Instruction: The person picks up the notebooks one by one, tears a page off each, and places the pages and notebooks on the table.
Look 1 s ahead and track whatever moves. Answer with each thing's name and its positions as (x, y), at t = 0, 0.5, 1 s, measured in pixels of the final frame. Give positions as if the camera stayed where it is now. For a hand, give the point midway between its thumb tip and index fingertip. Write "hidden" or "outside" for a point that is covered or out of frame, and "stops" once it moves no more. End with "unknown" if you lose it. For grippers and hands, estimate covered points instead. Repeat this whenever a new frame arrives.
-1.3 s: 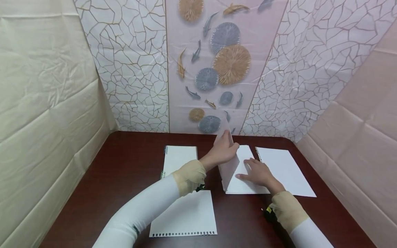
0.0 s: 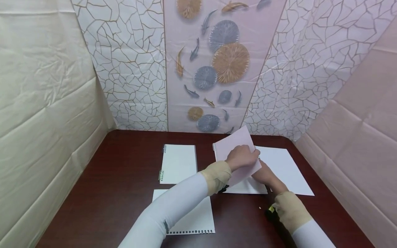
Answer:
left hand: (257, 153) (259, 161) (256, 172)

